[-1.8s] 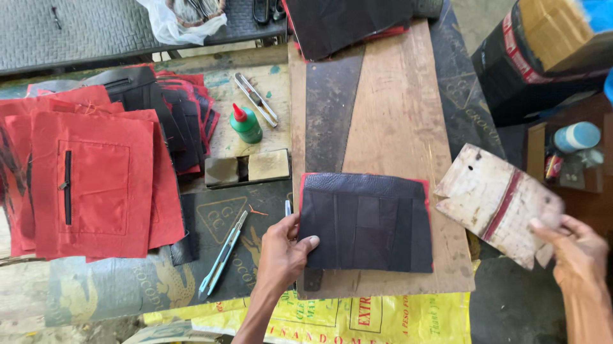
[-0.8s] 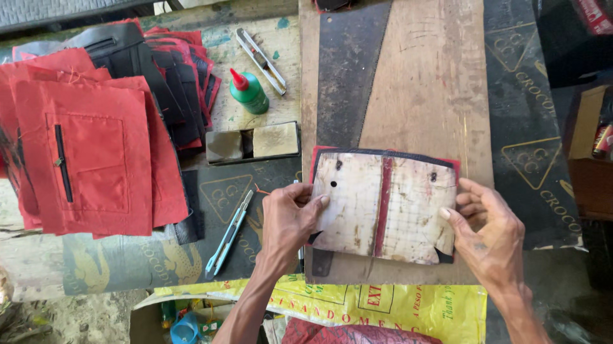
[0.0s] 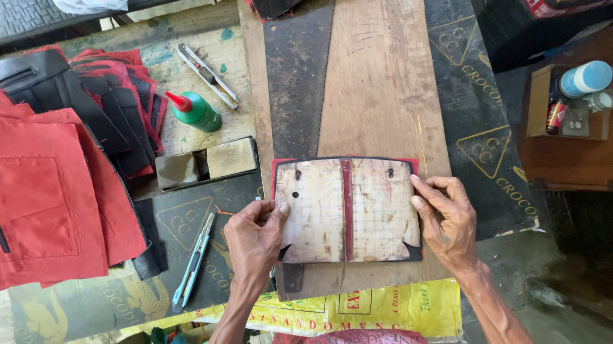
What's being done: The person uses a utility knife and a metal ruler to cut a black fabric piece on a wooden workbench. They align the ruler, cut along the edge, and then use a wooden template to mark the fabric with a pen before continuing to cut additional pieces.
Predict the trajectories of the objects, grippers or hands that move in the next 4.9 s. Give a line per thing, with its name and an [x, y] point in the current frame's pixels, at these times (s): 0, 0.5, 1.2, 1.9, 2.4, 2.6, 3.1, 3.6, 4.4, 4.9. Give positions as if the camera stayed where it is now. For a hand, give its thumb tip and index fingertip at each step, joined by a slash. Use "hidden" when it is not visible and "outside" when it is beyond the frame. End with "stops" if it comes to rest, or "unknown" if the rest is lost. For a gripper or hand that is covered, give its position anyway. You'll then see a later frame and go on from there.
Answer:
left hand: [284, 205]/[276, 204] [284, 209]/[277, 205] [288, 210]/[279, 203] [286, 212]/[273, 200] [289, 214]/[267, 190] [290, 213]/[267, 192] [288, 211]/[270, 192] [288, 210]/[270, 192] [293, 212]/[274, 195] [309, 234]/[309, 201]
right hand: [414, 198]/[414, 177] [413, 207]/[408, 179] [412, 205]/[411, 176] [411, 206]/[411, 176] [413, 207]/[407, 171] [415, 209]/[412, 174] [414, 208]/[411, 177] [413, 207]/[409, 177] [419, 224]/[374, 192] [360, 244]/[352, 184]

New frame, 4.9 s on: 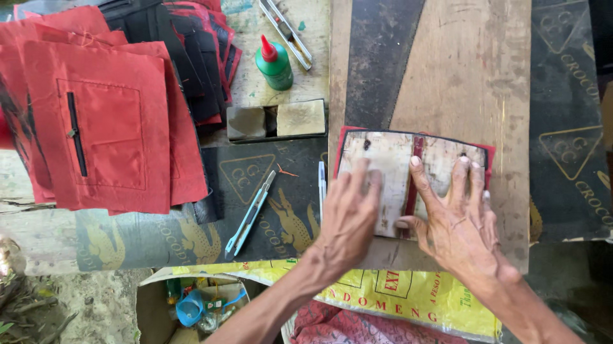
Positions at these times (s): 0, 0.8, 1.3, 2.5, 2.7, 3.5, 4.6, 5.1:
worn white template with red stripe: [407, 184] [408, 182] [403, 181] [401, 174] [406, 172] [403, 168] stops
white marking pen: [322, 186] [322, 186] [322, 192] [527, 180] [539, 213] [537, 220] [520, 218] [538, 202]
left hand: [359, 202]/[367, 168] [336, 210]/[330, 189] [315, 230]/[302, 215] [469, 211]/[483, 201] [465, 228]/[468, 198] [462, 224]/[465, 184] [456, 214]/[460, 186] [463, 212]/[459, 175]
right hand: [409, 221]/[414, 158] [376, 213]/[386, 147] [364, 212]/[381, 146] [365, 184]/[393, 144] [364, 189]/[393, 148] [363, 192]/[387, 151] stops

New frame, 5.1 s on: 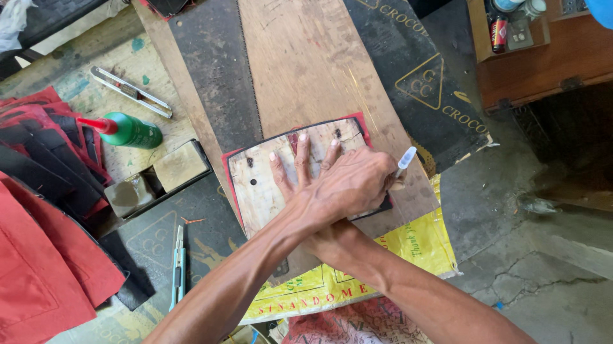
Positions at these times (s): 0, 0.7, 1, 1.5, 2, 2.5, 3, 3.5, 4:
worn white template with red stripe: [301, 176] [304, 185] [304, 185] [306, 185] [306, 185] [307, 192] stops
white marking pen: [404, 162] [387, 129] [380, 106] [369, 90] [365, 89] [362, 116] [319, 122] [193, 176] [197, 194]
left hand: [372, 191]/[356, 159] [369, 152]/[371, 154] [362, 133]/[366, 131] [357, 122]/[360, 117] [358, 114]/[359, 111] [344, 129]/[350, 120] [317, 137]/[322, 128] [223, 161]/[221, 155] [220, 180]/[214, 174]
right hand: [282, 215]/[279, 170] [280, 204]/[278, 160] [286, 219]/[278, 166] [294, 228]/[287, 182] [295, 227]/[299, 194] [293, 227]/[295, 188] [287, 233]/[283, 173] [291, 237]/[268, 166] [295, 235]/[255, 172]

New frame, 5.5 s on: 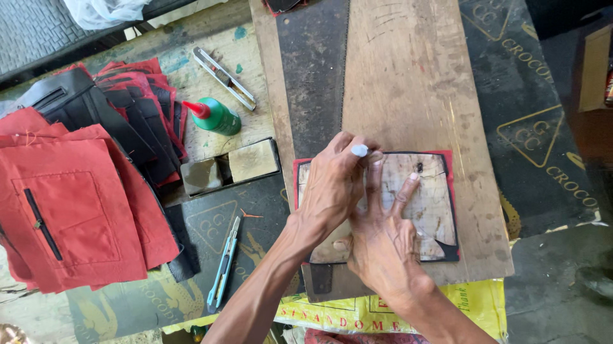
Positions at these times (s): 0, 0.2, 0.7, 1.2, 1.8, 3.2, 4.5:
white marking pen: [360, 151] [364, 139] [464, 150] [262, 191] [291, 200] [286, 228] [261, 262]
left hand: [366, 162]/[375, 146] [371, 156]/[379, 141] [421, 158]/[433, 148] [292, 178]/[290, 170] [299, 189]/[297, 176] [297, 215]/[296, 204] [287, 248]/[287, 241]
right hand: [346, 246]/[351, 172] [345, 244]/[348, 175] [356, 230]/[339, 180] [340, 233]/[334, 173] [340, 234]/[332, 175] [338, 233]/[333, 173] [345, 239]/[338, 170]

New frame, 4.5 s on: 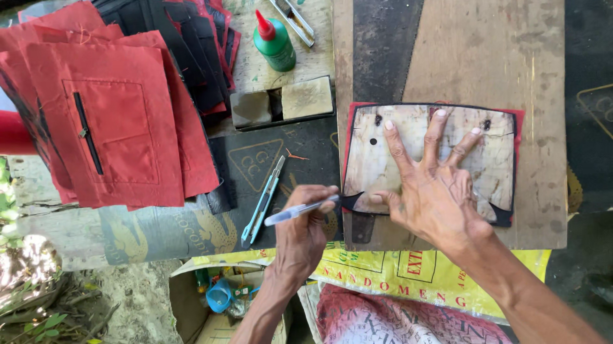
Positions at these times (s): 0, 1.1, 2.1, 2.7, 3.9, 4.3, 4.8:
white marking pen: [299, 209] [341, 215] [333, 192] [352, 200] [380, 193] [443, 238] [488, 247]
left hand: [326, 199]/[329, 191] [350, 219]/[352, 205] [348, 201]/[351, 193] [350, 208]/[353, 194] [352, 211]/[367, 193] [426, 225]/[440, 220] [469, 233]/[476, 223]
right hand: [383, 200]/[389, 125] [383, 197]/[389, 123] [391, 199]/[388, 123] [393, 201]/[389, 125] [424, 202]/[390, 124] stops

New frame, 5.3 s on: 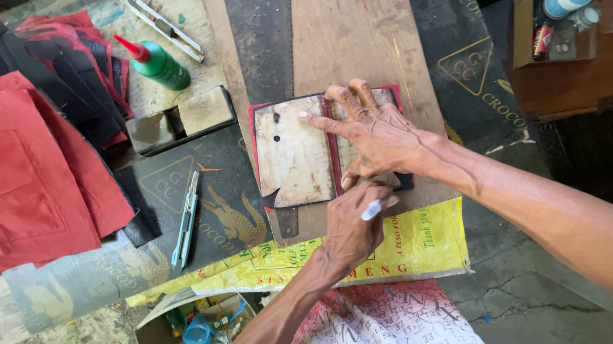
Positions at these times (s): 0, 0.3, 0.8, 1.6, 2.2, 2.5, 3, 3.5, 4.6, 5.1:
worn white template with red stripe: [329, 147] [330, 147] [333, 146] [358, 151] [489, 78] [480, 60] [456, 15] stops
black fabric piece with red lining: [329, 147] [329, 147] [329, 147] [329, 147] [329, 147] [329, 147] [333, 145] [341, 147] [348, 149] [348, 149]
white marking pen: [374, 209] [352, 203] [345, 209] [188, 203] [184, 210] stops
dark metal saw blade used as ruler: [263, 57] [263, 57] [263, 57] [263, 57] [263, 57] [263, 57] [271, 43] [243, 53] [295, 75] [294, 76]
left hand: [386, 206]/[390, 194] [368, 205]/[372, 195] [356, 213]/[364, 197] [240, 218]/[226, 235] [316, 240]/[283, 232] [301, 234]/[272, 222] [301, 234]/[282, 222] [249, 230]/[239, 219] [317, 252]/[322, 252] [319, 251]/[325, 255]
right hand: [352, 187]/[304, 122] [353, 179]/[304, 121] [354, 178]/[304, 121] [336, 157]/[332, 92] [487, 30]/[473, 10] unknown

